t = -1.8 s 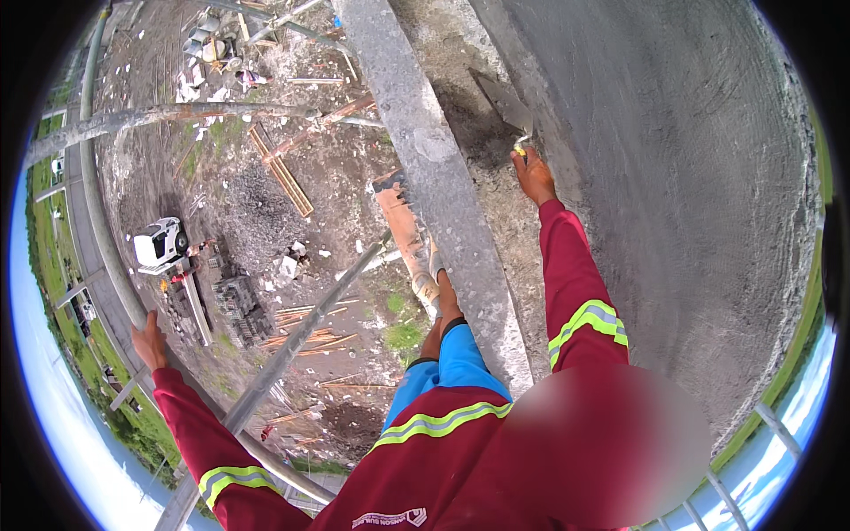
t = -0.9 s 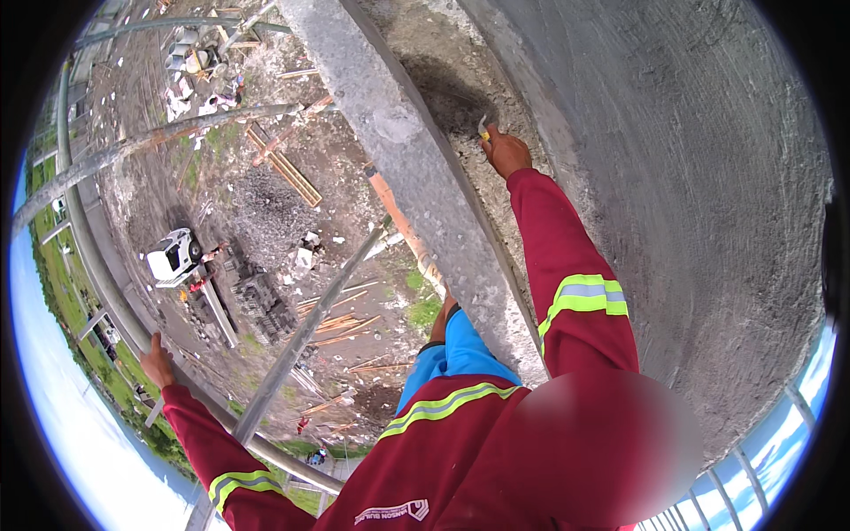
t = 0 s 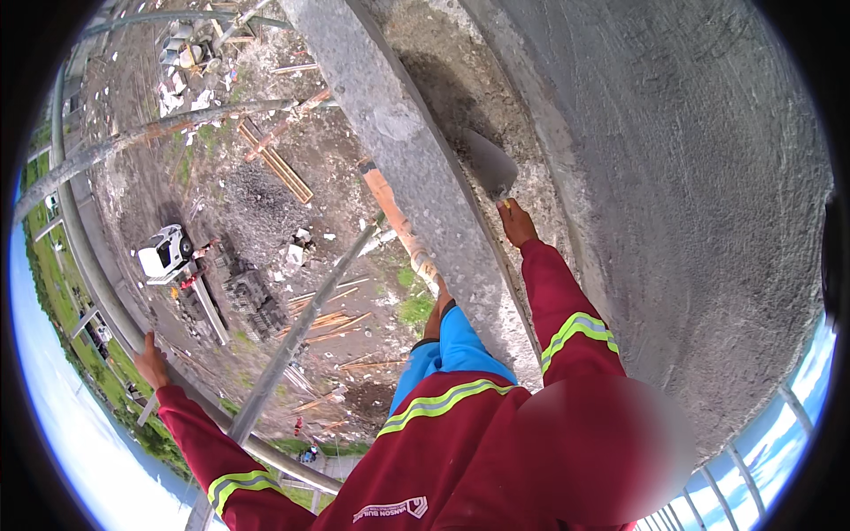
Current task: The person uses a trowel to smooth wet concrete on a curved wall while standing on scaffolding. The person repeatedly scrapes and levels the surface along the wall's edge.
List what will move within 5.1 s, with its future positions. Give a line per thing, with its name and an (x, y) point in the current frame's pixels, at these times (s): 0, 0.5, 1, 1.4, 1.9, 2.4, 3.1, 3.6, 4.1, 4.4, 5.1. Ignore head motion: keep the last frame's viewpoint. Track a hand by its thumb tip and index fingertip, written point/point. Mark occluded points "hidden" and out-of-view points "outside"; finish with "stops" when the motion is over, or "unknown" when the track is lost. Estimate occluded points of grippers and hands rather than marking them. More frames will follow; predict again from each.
steel trowel with yellow handle: (493, 170) (473, 142) (478, 147) (479, 122) (294, 189) (497, 106) (509, 78) (495, 72) (502, 59) stops
left hand: (148, 332)/(150, 343) (148, 330)/(150, 343) (148, 330)/(148, 341) (152, 326)/(148, 337) (154, 320)/(147, 332) (158, 311)/(157, 320) (155, 310)/(157, 316) (157, 297)/(156, 299) stops
right hand: (497, 204)/(503, 204) (484, 175)/(488, 177) (489, 174)/(492, 188) (523, 181)/(513, 193) (316, 226)/(325, 196) (498, 135)/(523, 130) (501, 108)/(529, 120) (498, 93)/(523, 115) (505, 90)/(522, 101) stops

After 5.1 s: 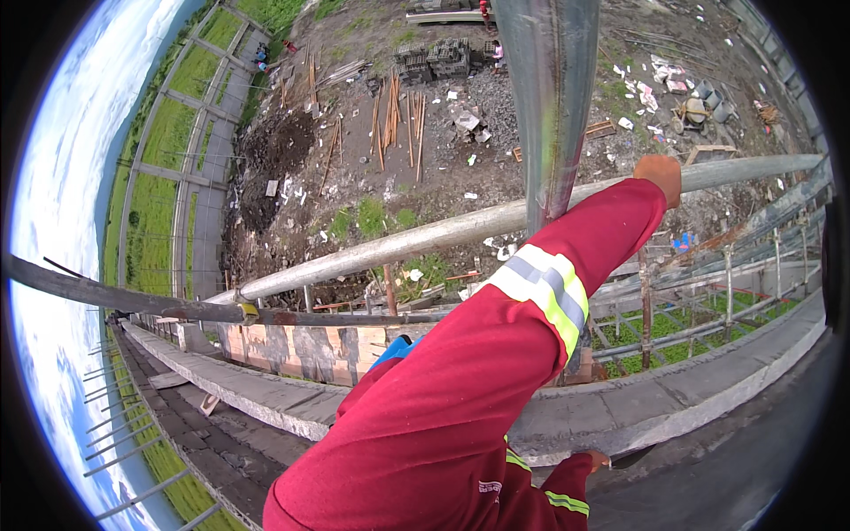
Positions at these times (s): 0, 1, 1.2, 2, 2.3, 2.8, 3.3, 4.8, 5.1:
steel trowel with yellow handle: (624, 459) (625, 458) (624, 459) (617, 452) (618, 450) (617, 451) (618, 451) (618, 434) (610, 451)
left hand: (671, 198)/(664, 178) (670, 197)/(664, 181) (669, 197)/(663, 181) (662, 188)/(650, 160) (662, 188)/(649, 158) (660, 186)/(648, 157) (659, 179)/(647, 154) (661, 168)/(659, 130) (688, 168)/(690, 124)
right hand: (607, 460)/(591, 461) (608, 461)/(592, 460) (608, 461)/(593, 460) (599, 454)/(587, 455) (599, 454)/(587, 454) (598, 454)/(585, 455) (598, 454)/(586, 453) stops

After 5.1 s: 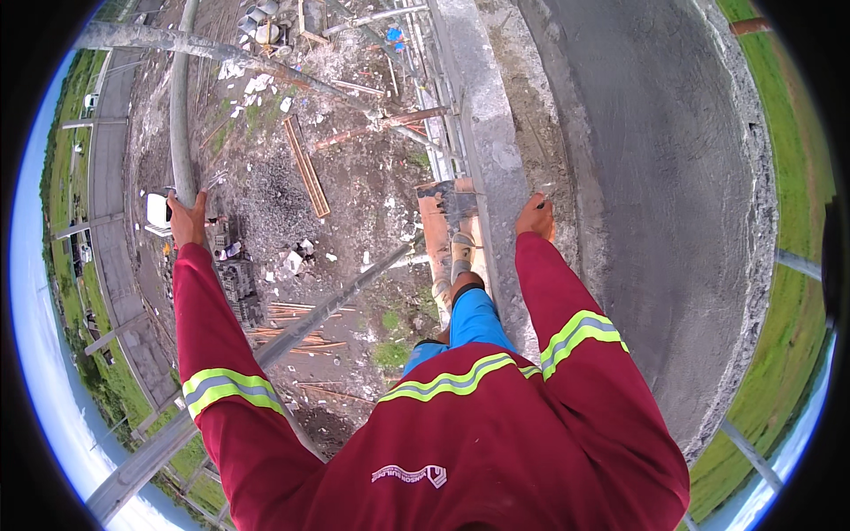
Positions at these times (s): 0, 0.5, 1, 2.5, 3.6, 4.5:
steel trowel with yellow handle: (545, 173) (552, 166) (548, 75) (548, 101) (519, 104) (535, 122)
left hand: (202, 190)/(172, 191) (197, 149)/(183, 158) (198, 156)/(183, 161) (179, 134)/(176, 153) (174, 134)/(169, 154) (172, 136)/(167, 155)
right hand: (541, 193)/(541, 205) (545, 197)/(550, 211) (528, 102)/(545, 116) (541, 118)/(551, 126) (521, 120)/(524, 135) (527, 139)/(528, 158)

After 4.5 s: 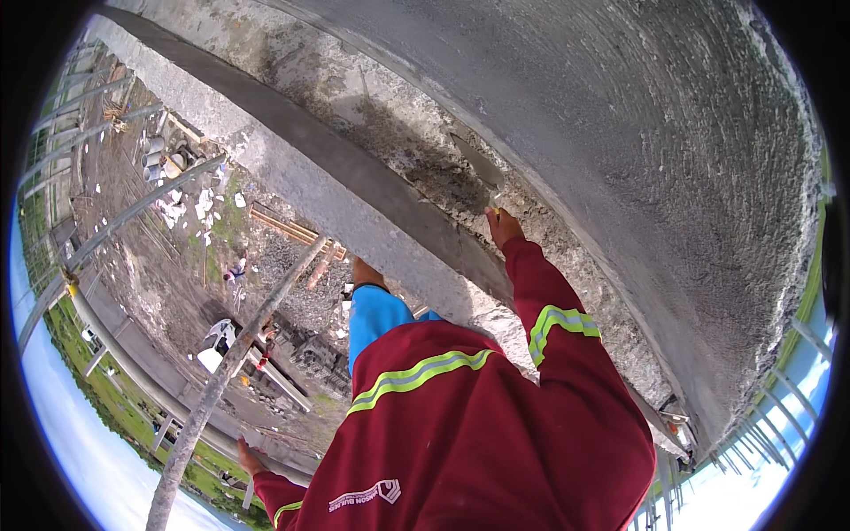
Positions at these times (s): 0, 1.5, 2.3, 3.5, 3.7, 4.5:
steel trowel with yellow handle: (481, 170) (468, 171) (483, 156) (500, 183) (507, 194) (507, 215)
right hand: (488, 205)/(499, 213) (480, 206)/(490, 203) (481, 207)/(494, 208) (515, 213)/(516, 235) (520, 222)/(520, 244) (519, 237)/(515, 253)

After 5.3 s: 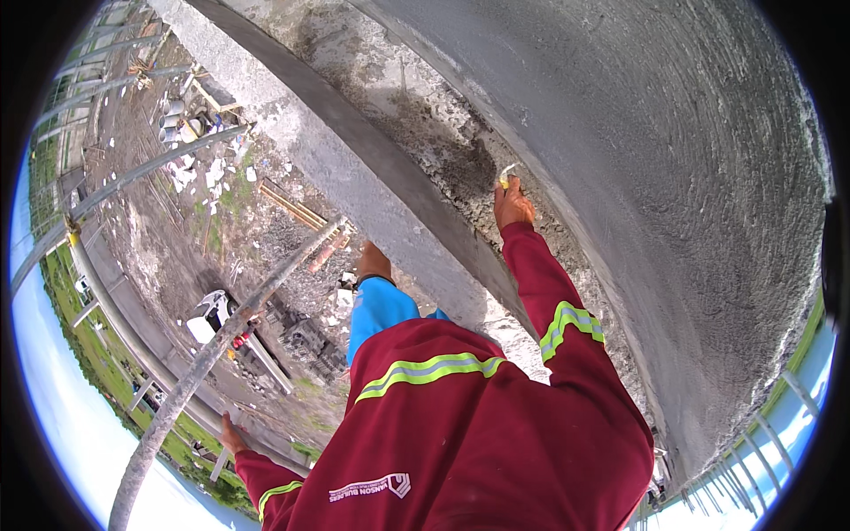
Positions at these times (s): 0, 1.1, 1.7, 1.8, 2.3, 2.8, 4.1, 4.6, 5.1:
steel trowel with yellow handle: (498, 157) (487, 131) (465, 129) (461, 108) (460, 151) (463, 162) (449, 153) (428, 136) (234, 171)
right hand: (495, 185)/(511, 181) (492, 170)/(510, 170) (468, 164)/(480, 163) (468, 145)/(483, 142) (475, 173)/(486, 182) (473, 189)/(482, 192) (463, 180)/(475, 180) (459, 158)/(464, 171) (277, 197)/(282, 175)

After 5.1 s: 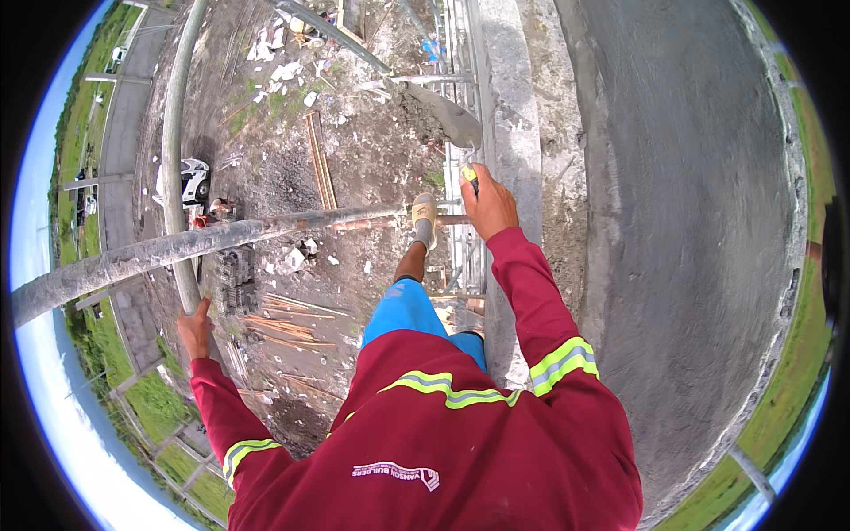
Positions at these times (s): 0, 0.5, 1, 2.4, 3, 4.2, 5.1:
steel trowel with yellow handle: (453, 125) (583, 233) (542, 288) (526, 323) (532, 277) (566, 282) (545, 306)
right hand: (472, 181)/(483, 168) (571, 272)/(581, 269) (531, 318)/(536, 323) (525, 349)/(525, 355) (527, 306)/(529, 312) (561, 311)/(570, 312) (539, 339)/(546, 341)

